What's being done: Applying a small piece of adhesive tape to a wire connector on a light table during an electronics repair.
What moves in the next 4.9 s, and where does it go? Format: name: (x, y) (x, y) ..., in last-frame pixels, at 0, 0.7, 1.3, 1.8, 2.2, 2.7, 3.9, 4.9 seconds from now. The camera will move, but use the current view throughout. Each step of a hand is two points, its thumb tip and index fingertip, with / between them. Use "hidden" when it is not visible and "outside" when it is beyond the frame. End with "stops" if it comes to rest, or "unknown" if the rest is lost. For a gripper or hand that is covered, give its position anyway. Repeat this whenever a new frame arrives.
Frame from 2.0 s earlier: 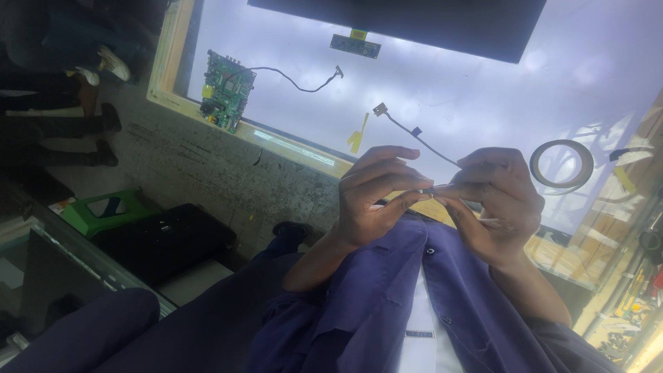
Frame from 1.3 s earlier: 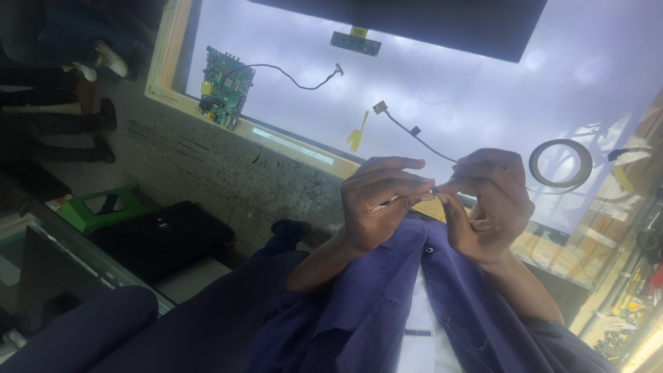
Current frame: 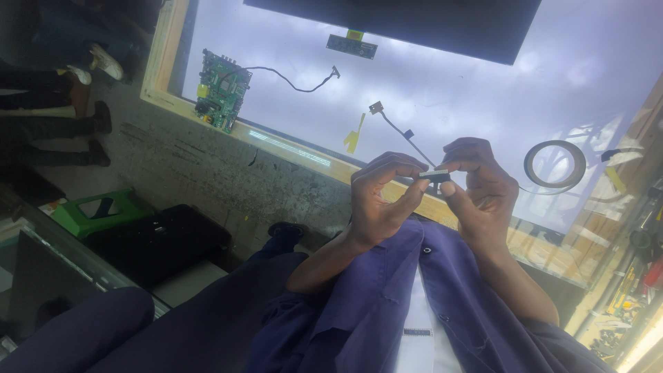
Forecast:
thin cable with black-taped connector and small board: (431, 168) (422, 175) (425, 175) (427, 172) (419, 171) (414, 166) (421, 166) (422, 161)
left hand: (427, 179)/(425, 179) (421, 176)/(422, 177) (427, 181)/(428, 173) (430, 180)/(427, 172) (421, 175)/(418, 175) (412, 169)/(412, 166) (415, 170)/(412, 173) (422, 177)/(416, 184)
right hand: (440, 179)/(440, 177) (430, 182)/(433, 186) (434, 177)/(435, 188) (438, 174)/(435, 183) (428, 179)/(436, 179) (424, 176)/(426, 176) (418, 184)/(418, 194) (413, 186)/(420, 196)

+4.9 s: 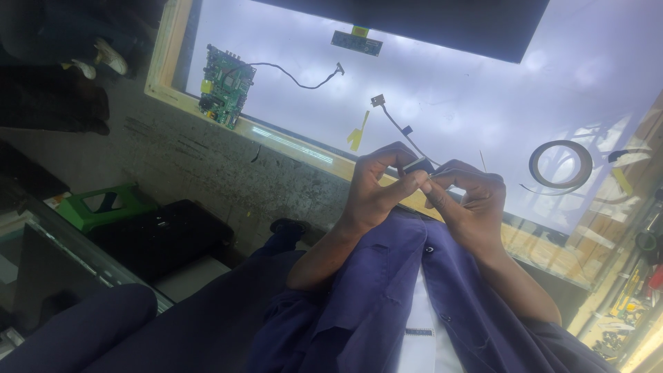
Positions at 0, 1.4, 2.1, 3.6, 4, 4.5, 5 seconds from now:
thin cable with black-taped connector and small board: (427, 160) (441, 169) (429, 173) (422, 210) (424, 183) stops
left hand: (427, 175)/(421, 182) (443, 176)/(435, 178) (428, 173)/(423, 174) (426, 189)/(431, 178) (418, 185)/(418, 176) (415, 183)/(412, 181) (410, 183)/(409, 182)
right hand: (417, 184)/(424, 194) (447, 176)/(448, 179) (434, 177)/(434, 181) (441, 184)/(438, 185) (427, 185)/(432, 180) (428, 179)/(438, 185) (435, 192)/(442, 184)

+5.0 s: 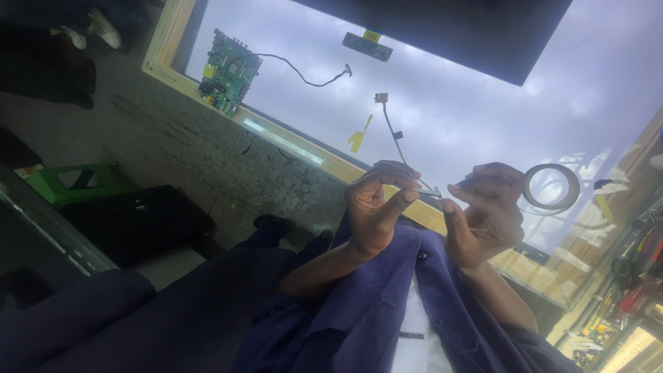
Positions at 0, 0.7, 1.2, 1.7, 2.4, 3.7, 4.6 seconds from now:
thin cable with black-taped connector and small board: (429, 192) (427, 190) (419, 202) (411, 220) (406, 222) (402, 172) (406, 171)
left hand: (419, 188)/(416, 187) (420, 189)/(417, 184) (415, 184)/(411, 182) (418, 183)/(409, 175) (412, 180)/(405, 181) (386, 149)/(387, 156) (392, 160)/(391, 162)
right hand: (442, 199)/(448, 191) (431, 194)/(433, 193) (435, 177)/(440, 179) (434, 171)/(440, 180) (429, 171)/(434, 177) (407, 182)/(408, 190) (409, 185)/(412, 192)

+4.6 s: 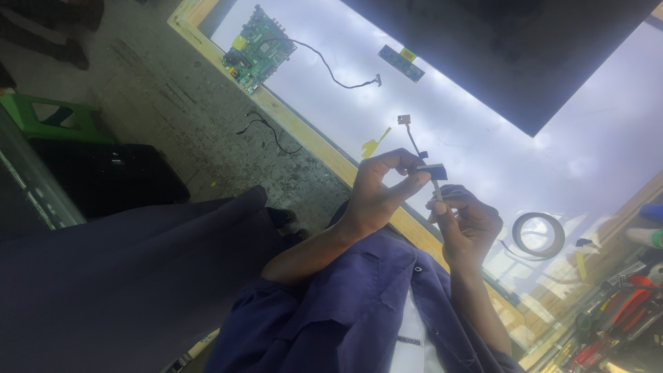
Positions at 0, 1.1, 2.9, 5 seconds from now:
thin cable with black-taped connector and small board: (436, 189) (457, 182) (593, 152) outside
left hand: (429, 174)/(424, 176) (426, 179)/(435, 170) (369, 191)/(368, 175) outside
right hand: (435, 202)/(432, 210) (446, 184)/(440, 202) (621, 136)/(619, 127) (472, 232)/(471, 234)

